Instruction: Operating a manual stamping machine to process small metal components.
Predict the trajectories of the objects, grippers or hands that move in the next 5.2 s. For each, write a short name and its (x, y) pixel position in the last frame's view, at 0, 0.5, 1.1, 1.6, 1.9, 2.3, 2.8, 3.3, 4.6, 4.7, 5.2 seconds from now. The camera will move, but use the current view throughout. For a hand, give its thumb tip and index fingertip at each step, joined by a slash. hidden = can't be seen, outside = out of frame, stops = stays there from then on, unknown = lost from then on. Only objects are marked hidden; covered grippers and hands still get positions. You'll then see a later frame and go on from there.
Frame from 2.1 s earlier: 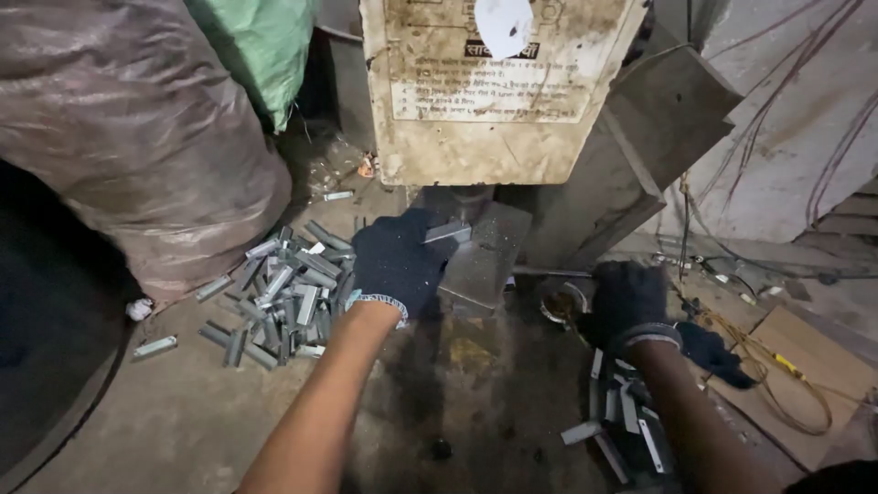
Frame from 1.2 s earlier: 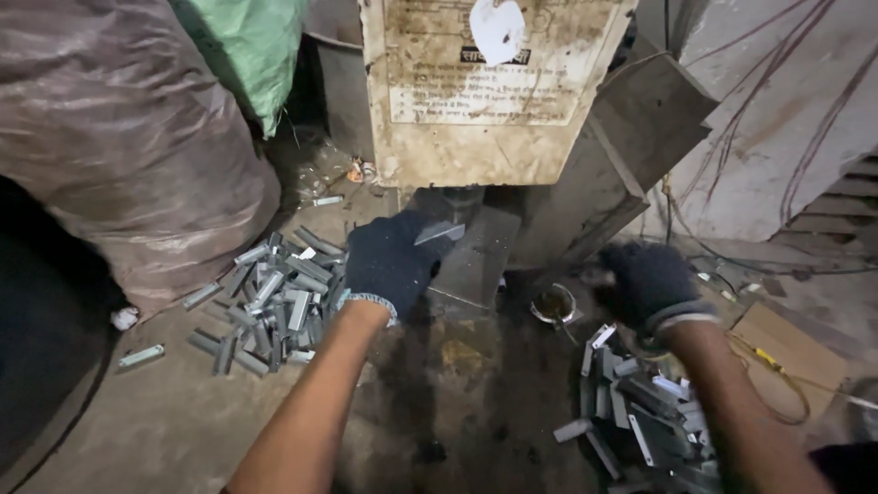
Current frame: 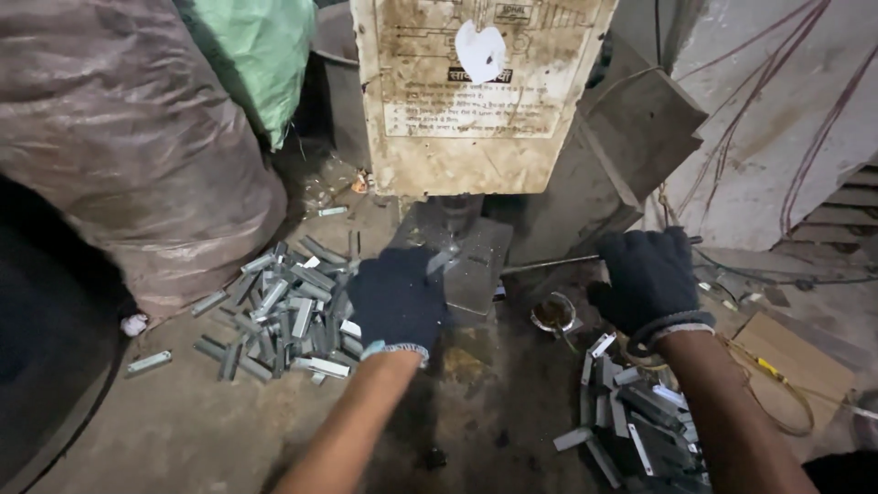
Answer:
long steel machine lever: (601, 257) (582, 285) (565, 298) (598, 252) (602, 256) (602, 256) (602, 256) (602, 256) (597, 260) (595, 262) (595, 291)
small grey metal channel piece: (438, 262) (434, 251) (433, 243) (430, 235) (432, 241) (430, 256) (377, 418) hidden hidden hidden hidden
small grey metal channel piece: hidden hidden hidden hidden hidden hidden hidden (464, 397) (434, 260) (436, 259) (440, 248)
left hand: (432, 268)/(432, 254) (429, 251)/(424, 250) (411, 239)/(416, 221) (409, 241)/(413, 224) (418, 245)/(416, 227) (416, 260)/(413, 241) (322, 343)/(327, 353) (476, 404)/(472, 347) (430, 273)/(426, 247) (427, 269)/(427, 250) (429, 252)/(425, 231)
right hand: (592, 287)/(604, 260) (569, 318)/(583, 290) (552, 331)/(567, 315) (601, 290)/(605, 256) (613, 322)/(617, 293) (623, 463)/(618, 437) outside/(578, 486) (510, 414)/(498, 393) (597, 303)/(605, 257) (595, 302)/(604, 258) (578, 335)/(595, 288)

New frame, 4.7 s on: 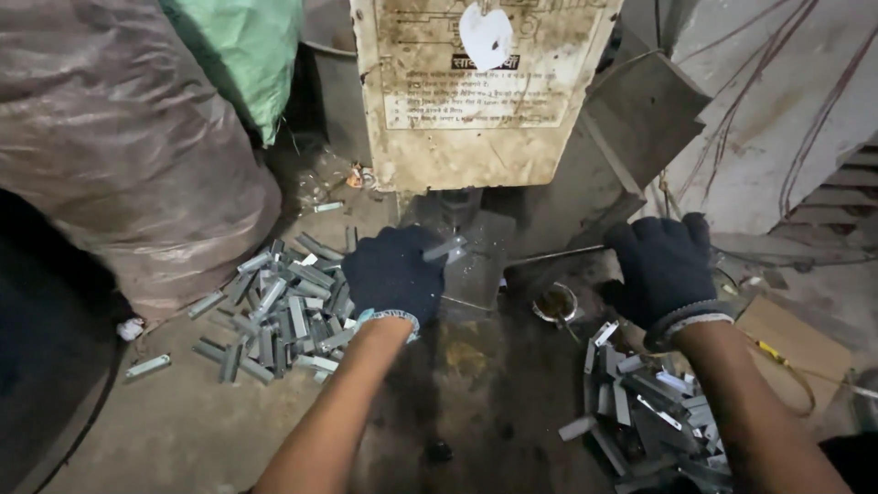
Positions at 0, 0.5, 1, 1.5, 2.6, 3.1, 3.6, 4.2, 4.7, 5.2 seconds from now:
long steel machine lever: (604, 248) (601, 278) (578, 290) (598, 261) (611, 242) (598, 269) (582, 282) (596, 268) (612, 245) (612, 244)
small grey metal channel piece: (442, 250) (445, 238) (439, 236) (435, 237) (444, 246) (444, 238) (450, 241) (439, 240) (438, 244) (377, 239)
left hand: (433, 260)/(432, 240) (434, 243)/(430, 221) (425, 239)/(440, 216) (436, 251)/(433, 232) (438, 255)/(435, 222) (441, 247)/(442, 221) (451, 250)/(445, 227) (438, 251)/(428, 229) (439, 256)/(423, 226) (383, 232)/(365, 195)
right hand: (604, 289)/(613, 244) (585, 323)/(602, 274) (566, 331)/(583, 298) (596, 291)/(606, 262) (611, 279)/(611, 239) (589, 316)/(596, 267) (569, 323)/(592, 296) (594, 292)/(597, 265) (622, 281)/(619, 245) (617, 279)/(621, 243)

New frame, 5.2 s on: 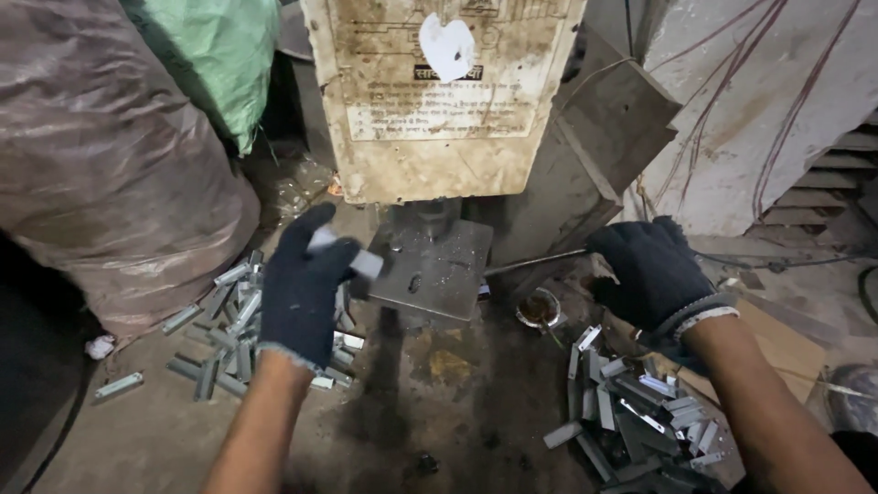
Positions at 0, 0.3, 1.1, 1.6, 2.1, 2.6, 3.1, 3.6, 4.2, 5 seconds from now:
long steel machine lever: (584, 251) (582, 254) (566, 284) (545, 298) (585, 253) (578, 249) (578, 249) (578, 249) (578, 249) (574, 283)
small grey metal channel piece: (346, 252) (417, 257) (416, 252) (420, 252) (417, 253) (416, 255) (360, 401) hidden hidden hidden
small grey metal channel piece: hidden hidden hidden hidden hidden hidden hidden (491, 395) (403, 276) (412, 248)
left hand: (350, 246)/(334, 208) (431, 262)/(412, 218) (426, 260)/(413, 226) (416, 267)/(413, 240) (433, 259)/(412, 237) (432, 262)/(411, 244) (349, 409)/(351, 381) (434, 440)/(422, 394) (395, 287)/(397, 265) (400, 247)/(398, 223)
right hand: (591, 286)/(594, 249) (589, 289)/(588, 252) (556, 325)/(569, 295) (530, 330)/(545, 313) (612, 274)/(616, 254) (598, 432)/(603, 429) unknown

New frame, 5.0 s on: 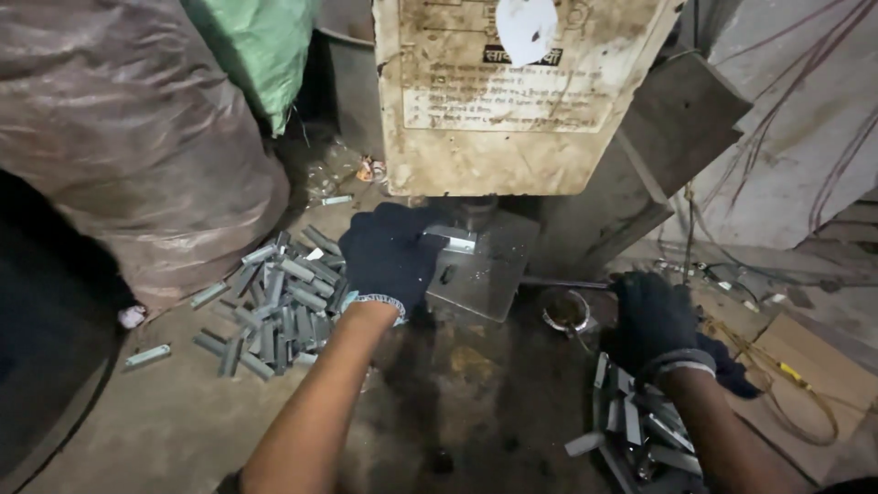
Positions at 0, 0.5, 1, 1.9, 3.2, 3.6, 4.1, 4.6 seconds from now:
long steel machine lever: (612, 285) (586, 300) (625, 258) (630, 255) (581, 301) (627, 259) stops
small grey metal channel piece: (450, 240) (448, 238) (446, 236) (457, 246) (456, 250) (443, 245) (443, 244) (378, 253)
left hand: (437, 238)/(437, 213) (434, 230)/(440, 213) (430, 241)/(431, 219) (458, 263)/(448, 250) (449, 270)/(437, 255) (433, 257)/(431, 230) (441, 258)/(430, 220) (380, 247)/(375, 197)
right hand: (603, 331)/(617, 283) (575, 348)/(588, 292) (638, 293)/(645, 258) (632, 290)/(641, 255) (562, 336)/(584, 319) (636, 300)/(643, 273) (633, 295)/(643, 260) (629, 296)/(638, 262)

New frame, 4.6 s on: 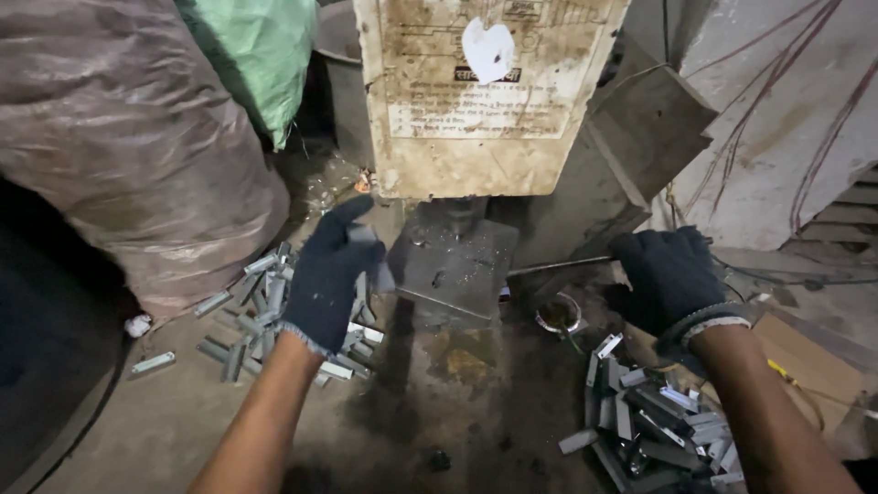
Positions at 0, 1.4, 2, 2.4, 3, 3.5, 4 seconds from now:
long steel machine lever: (608, 259) (573, 300) (614, 247) (609, 257) (612, 257) (596, 283) (580, 291)
small grey metal channel piece: (372, 257) (446, 251) (443, 241) (439, 242) (448, 270) (448, 252) (440, 243)
left hand: (373, 251)/(368, 205) (446, 265)/(435, 244) (456, 254)/(438, 233) (443, 256)/(433, 228) (443, 260)/(431, 256) (446, 268)/(436, 249) (428, 242)/(435, 227)
right hand: (611, 296)/(619, 263) (561, 331)/(577, 316) (620, 280)/(629, 257) (617, 289)/(626, 257) (608, 291)/(620, 260) (593, 316)/(598, 288) (565, 330)/(579, 299)

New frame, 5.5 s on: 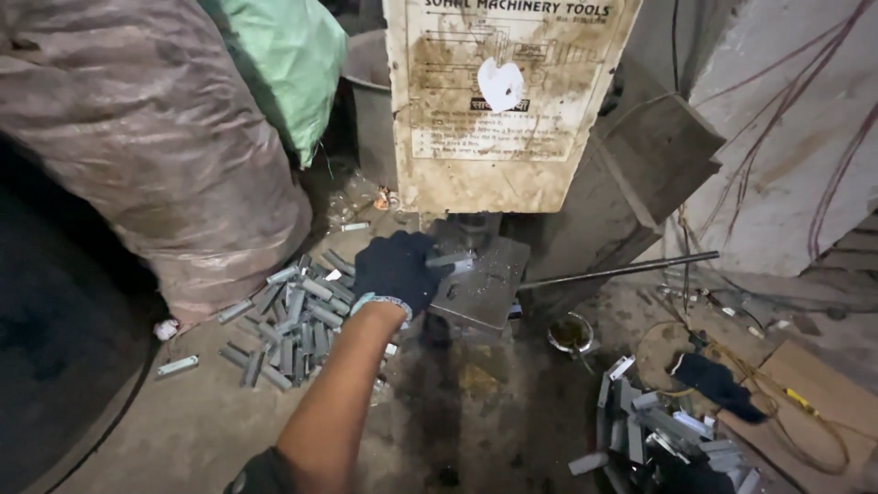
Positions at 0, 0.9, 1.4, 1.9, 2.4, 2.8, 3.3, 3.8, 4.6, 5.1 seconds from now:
long steel machine lever: (617, 270) (617, 270) (617, 270) (618, 298) (615, 279) (609, 308) (590, 328) (620, 287) (621, 277) (617, 297)
small grey metal channel piece: hidden hidden (442, 279) (457, 263) (449, 258) (448, 258) (451, 257) (451, 250) (451, 261) (456, 262)
left hand: (447, 267)/(435, 234) (423, 410)/(441, 388) (443, 287)/(431, 270) (460, 267)/(450, 244) (451, 263)/(452, 249) (443, 256)/(447, 253) (451, 258)/(448, 241) (445, 256)/(447, 219) (449, 279)/(448, 240) (440, 270)/(446, 248)
right hand: (668, 456)/(668, 436) (553, 436)/(550, 429) (531, 334)/(534, 312) (611, 337)/(622, 301) (624, 317)/(632, 279) (604, 351)/(621, 312) (579, 365)/(596, 336) (640, 318)/(648, 291) (630, 304)/(645, 276) (626, 327)/(641, 298)

